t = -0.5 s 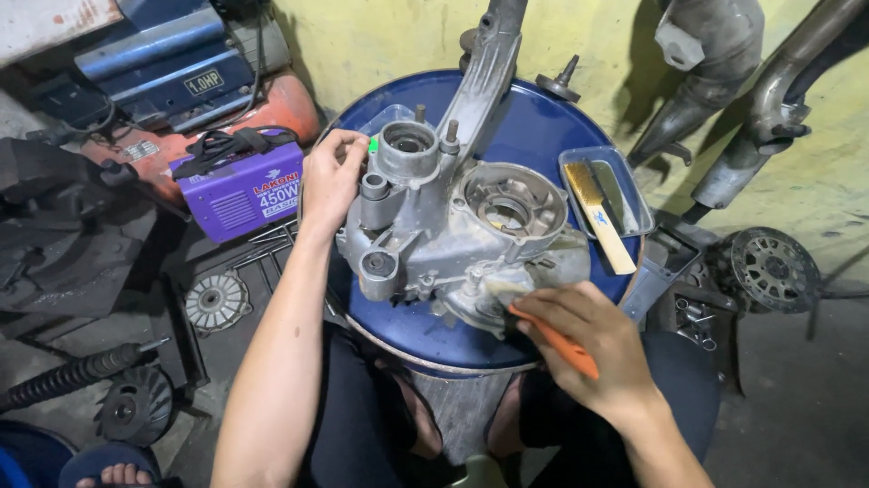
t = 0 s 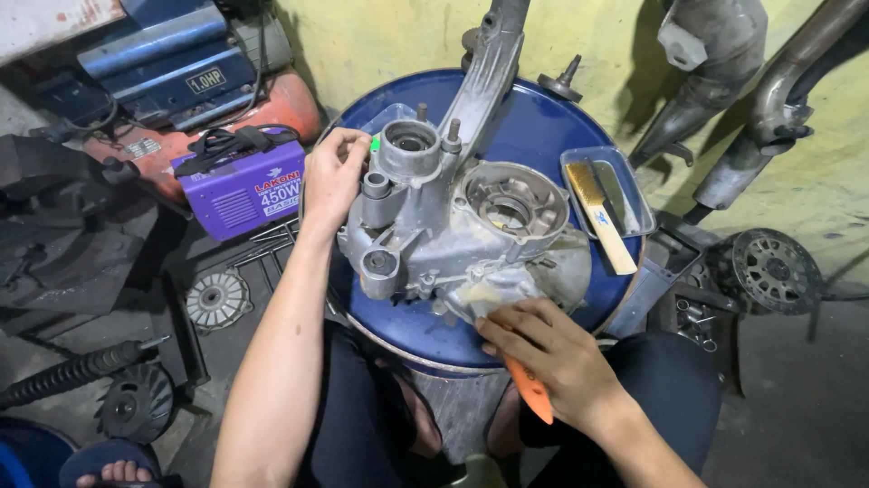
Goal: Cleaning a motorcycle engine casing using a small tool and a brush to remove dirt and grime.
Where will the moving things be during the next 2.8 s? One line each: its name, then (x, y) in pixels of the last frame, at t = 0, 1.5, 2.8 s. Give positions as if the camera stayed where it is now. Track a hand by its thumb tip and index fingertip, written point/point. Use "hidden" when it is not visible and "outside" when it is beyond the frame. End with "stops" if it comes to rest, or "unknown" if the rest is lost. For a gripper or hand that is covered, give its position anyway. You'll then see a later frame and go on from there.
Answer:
orange-handled paintbrush: (513, 359) (470, 365) (483, 356)
right hand: (493, 351)/(478, 324) (470, 354)/(448, 346) (486, 351)/(454, 334)

